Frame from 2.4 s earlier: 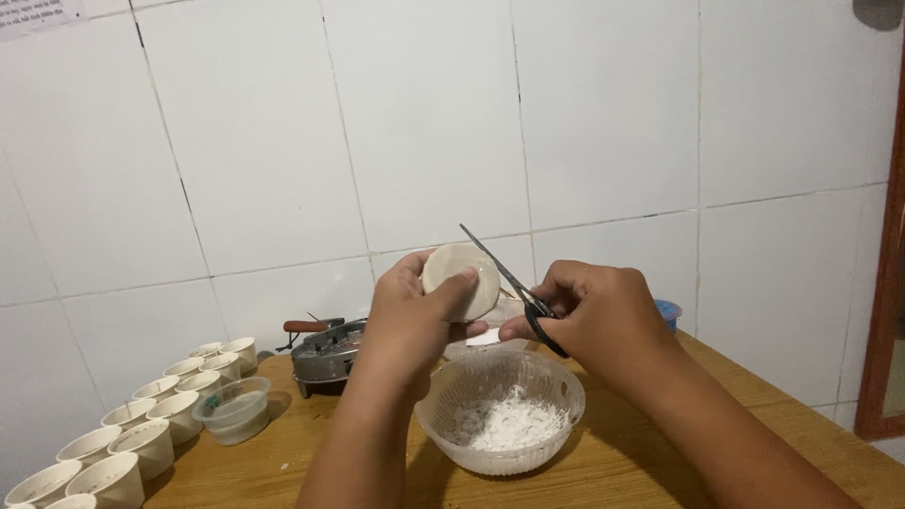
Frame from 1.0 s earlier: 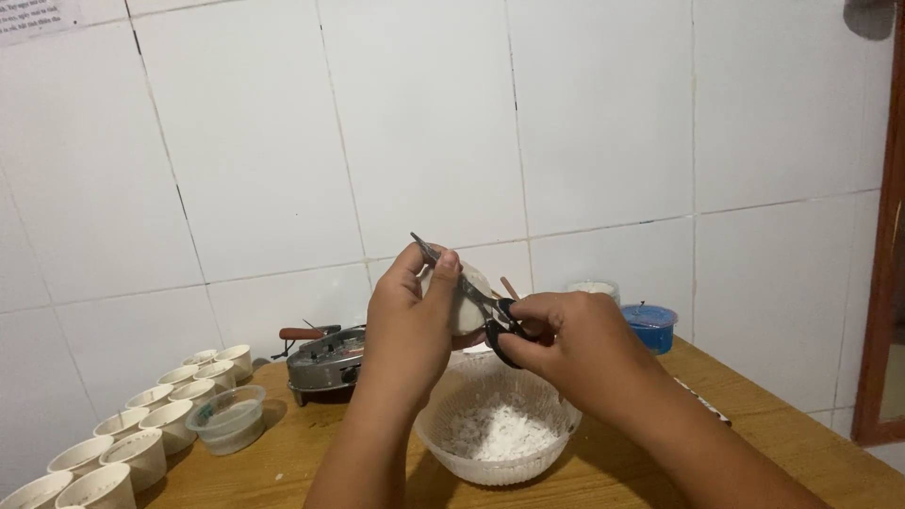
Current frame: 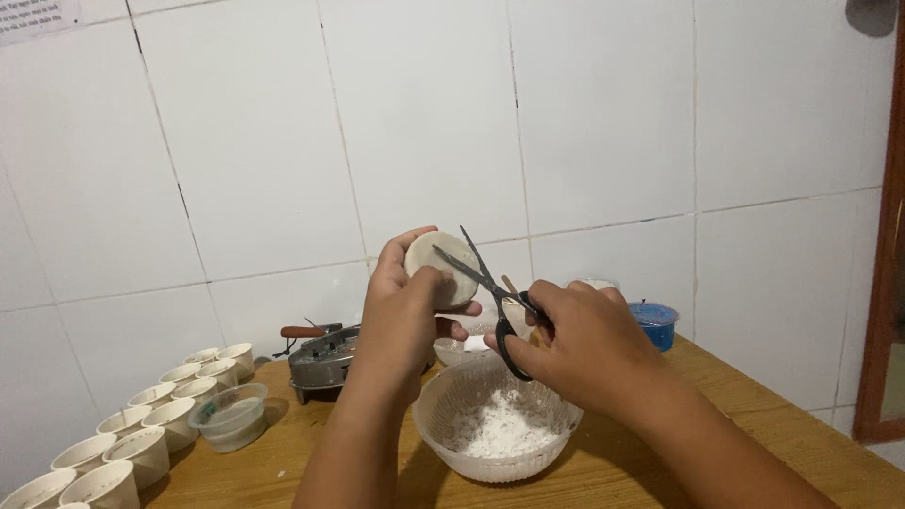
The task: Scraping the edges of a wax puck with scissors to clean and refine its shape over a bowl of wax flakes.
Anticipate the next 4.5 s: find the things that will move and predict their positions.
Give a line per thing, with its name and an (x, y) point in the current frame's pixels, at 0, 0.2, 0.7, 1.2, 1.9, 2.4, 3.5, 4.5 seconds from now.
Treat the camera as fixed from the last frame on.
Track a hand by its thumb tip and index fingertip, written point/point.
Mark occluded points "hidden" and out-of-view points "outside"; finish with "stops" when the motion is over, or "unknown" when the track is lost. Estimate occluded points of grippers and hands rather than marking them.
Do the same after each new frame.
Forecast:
round white wax puck: (443, 270) (448, 274) (438, 276) (435, 277) (488, 305) (506, 325) (448, 281) (452, 283)
black-handled scissors: (498, 294) (502, 295) (498, 302) (499, 306) (555, 367) (554, 373) (501, 299) (511, 307)
left hand: (442, 273)/(436, 238) (448, 271)/(440, 242) (446, 279)/(424, 246) (445, 280)/(419, 251) (454, 320)/(509, 299) (482, 319)/(510, 322) (452, 278)/(446, 263) (460, 284)/(448, 263)
right hand: (506, 338)/(526, 326) (513, 340)/(532, 338) (519, 348)/(534, 352) (520, 346)/(533, 352) (560, 414)/(635, 400) (579, 383)/(602, 388) (511, 348)/(538, 335) (532, 349)/(543, 333)

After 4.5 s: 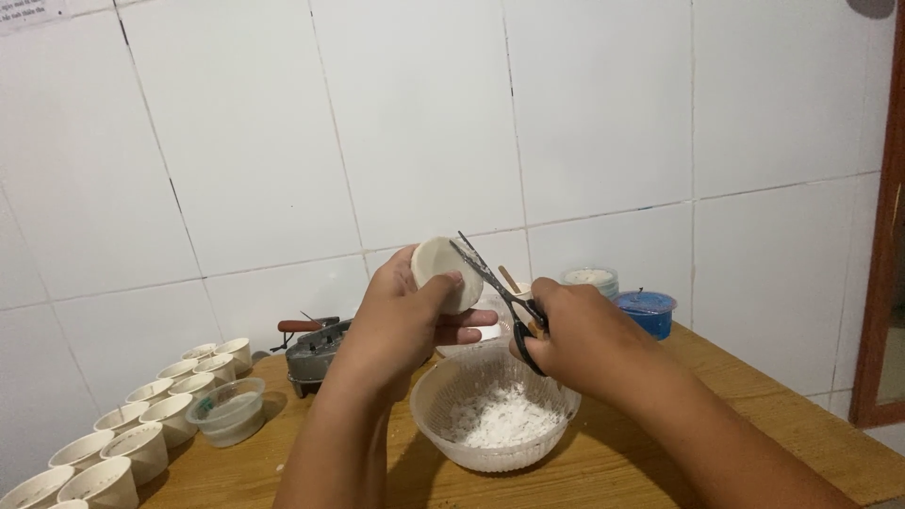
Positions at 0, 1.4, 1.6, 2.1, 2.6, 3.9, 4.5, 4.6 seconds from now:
round white wax puck: (447, 274) (456, 271) (453, 271) (438, 298) (487, 289) (519, 327) (369, 354) (346, 392)
black-handled scissors: (508, 298) (506, 307) (506, 308) (515, 325) (555, 351) (558, 354) (546, 349) (547, 350)
left hand: (455, 276)/(443, 255) (464, 272)/(441, 249) (460, 273)/(442, 249) (443, 306)/(437, 281) (461, 311)/(469, 296) (483, 337)/(502, 326) (366, 356)/(364, 343) (360, 382)/(348, 386)
right hand: (529, 340)/(540, 324) (517, 351)/(540, 358) (519, 353)/(544, 357) (542, 355)/(562, 362) (583, 383)/(607, 375) (583, 371)/(595, 365) (568, 385)/(599, 358) (563, 404)/(602, 360)

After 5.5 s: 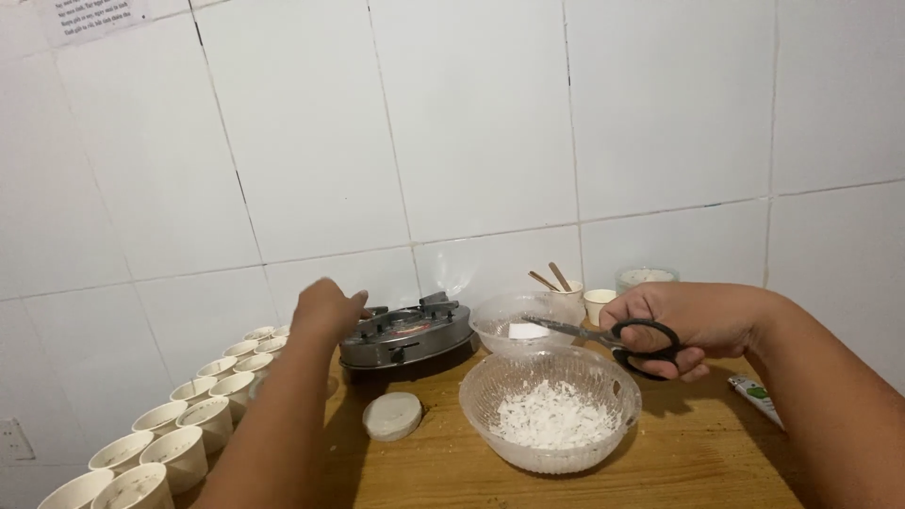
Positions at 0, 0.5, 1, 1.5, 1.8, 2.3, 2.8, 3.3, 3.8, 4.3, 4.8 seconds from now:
black-handled scissors: (605, 338) (601, 342) (596, 345) (624, 311) (611, 302) (570, 288) (507, 256) (510, 303) (502, 308) (485, 305) (498, 321)
small metal spoon: (373, 299) (372, 296) (467, 257) (521, 309) (573, 359) (600, 354) (560, 303) (591, 291) (587, 290) (579, 322) (580, 298)
left hand: (364, 294)/(355, 318) (352, 281)/(362, 298) (439, 222)/(448, 222) (624, 294)/(615, 284) (602, 327)/(617, 306) (599, 317)/(604, 311) (529, 260)/(539, 256) (496, 281)/(449, 227) (486, 267)/(473, 256) (470, 262)/(458, 264) (491, 275)/(477, 273)
right hand: (613, 342)/(629, 354) (609, 347)/(636, 351) (601, 359)/(629, 354) (601, 295)/(624, 308) (591, 277)/(604, 296) (594, 249)/(592, 268) (541, 301)/(536, 289) (589, 259)/(582, 271) (593, 262)/(577, 278) (586, 295)/(568, 311) (600, 271)/(577, 283)

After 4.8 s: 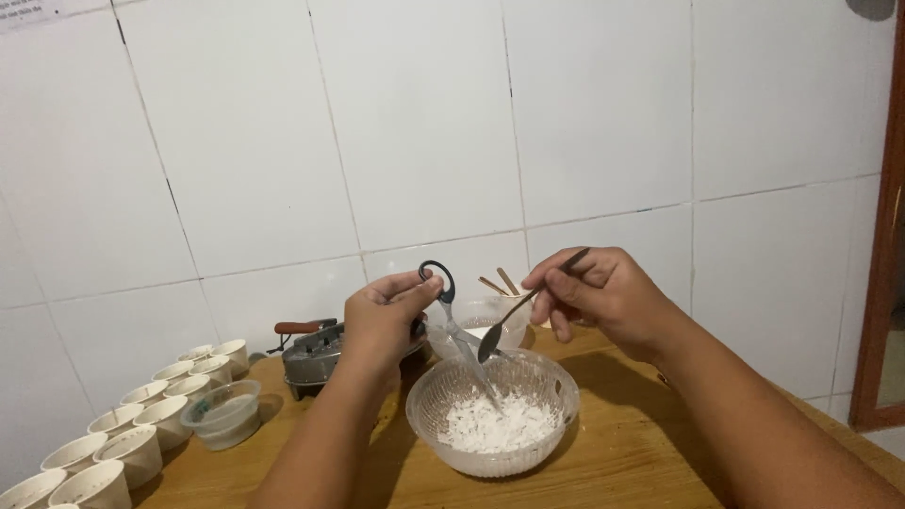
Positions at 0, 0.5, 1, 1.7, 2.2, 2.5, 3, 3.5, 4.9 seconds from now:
small metal spoon: (527, 301) (542, 322) (535, 306) (534, 308) (518, 300) (522, 302) (519, 330) (533, 313) (523, 335)
left hand: (442, 281)/(429, 279) (437, 280)/(427, 277) (442, 281)/(431, 278) (453, 285)/(442, 278) (441, 270)/(435, 269) (435, 266)/(430, 267) (435, 266)/(425, 263) (434, 266)/(428, 263) (424, 275)/(418, 273)
right hand: (546, 274)/(525, 287) (551, 289)/(541, 304) (566, 262)/(553, 284) (545, 271)/(537, 294) (537, 258)/(524, 281) (540, 258)/(527, 281) (517, 286)/(514, 309) (544, 259)/(534, 292) (549, 256)/(527, 317)

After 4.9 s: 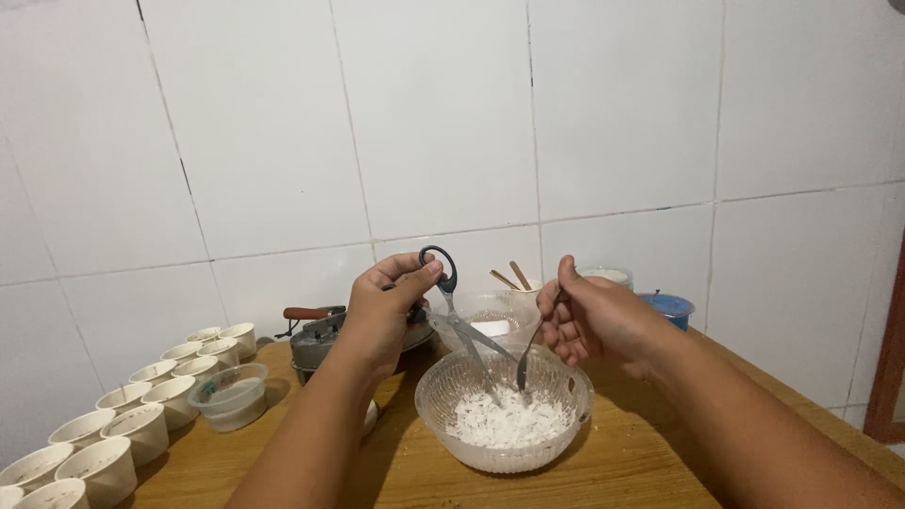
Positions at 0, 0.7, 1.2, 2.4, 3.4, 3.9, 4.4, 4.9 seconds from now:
black-handled scissors: (454, 320) (468, 325) (466, 323) (457, 311) (482, 292) (461, 292) (449, 299) (464, 313)
small metal spoon: (537, 331) (554, 309) (547, 293) (530, 318) (513, 270) (485, 273) (473, 274) (492, 285)
left hand: (438, 265)/(432, 264) (458, 274)/(447, 273) (457, 269)/(446, 262) (430, 263)/(427, 267) (504, 299)/(481, 298) (484, 293)/(454, 301) (473, 297)/(444, 311) (489, 313)/(473, 314)
right hand: (568, 251)/(542, 314) (572, 241)/(555, 295) (569, 243)/(547, 282) (552, 273)/(538, 301) (514, 281)/(501, 262) (509, 375)/(503, 253) outside/(408, 462) (500, 408)/(503, 309)

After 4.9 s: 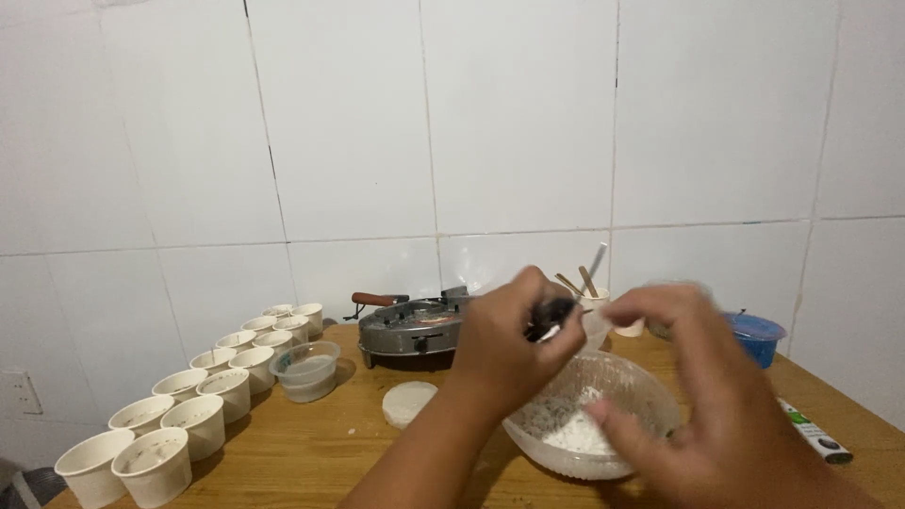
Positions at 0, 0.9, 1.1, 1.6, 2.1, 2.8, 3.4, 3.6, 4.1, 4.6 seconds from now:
black-handled scissors: (552, 314) (561, 325) (546, 315) (541, 317) (539, 325) (550, 336) (534, 328) (532, 323) (534, 328) (546, 342)
small metal spoon: (583, 288) (597, 308) (616, 321) (616, 324) (618, 315) (635, 292) (611, 313) (601, 309) (605, 309) (606, 321)
left hand: (577, 316)/(561, 316) (590, 325)/(560, 327) (567, 312)/(541, 309) (546, 293)/(524, 281) (541, 287)/(524, 281) (540, 285)/(532, 295) (516, 282)/(511, 295) (514, 276)/(509, 289) (518, 277)/(511, 290) (540, 288)/(534, 298)
right hand: (590, 413)/(598, 314) (601, 275)/(592, 300) (629, 263)/(624, 299) (654, 253)/(642, 297) (657, 239)/(647, 284) (688, 230)/(653, 225) (642, 306)/(602, 325) (635, 317)/(589, 324) (643, 298)/(610, 329) (634, 297)/(618, 341)

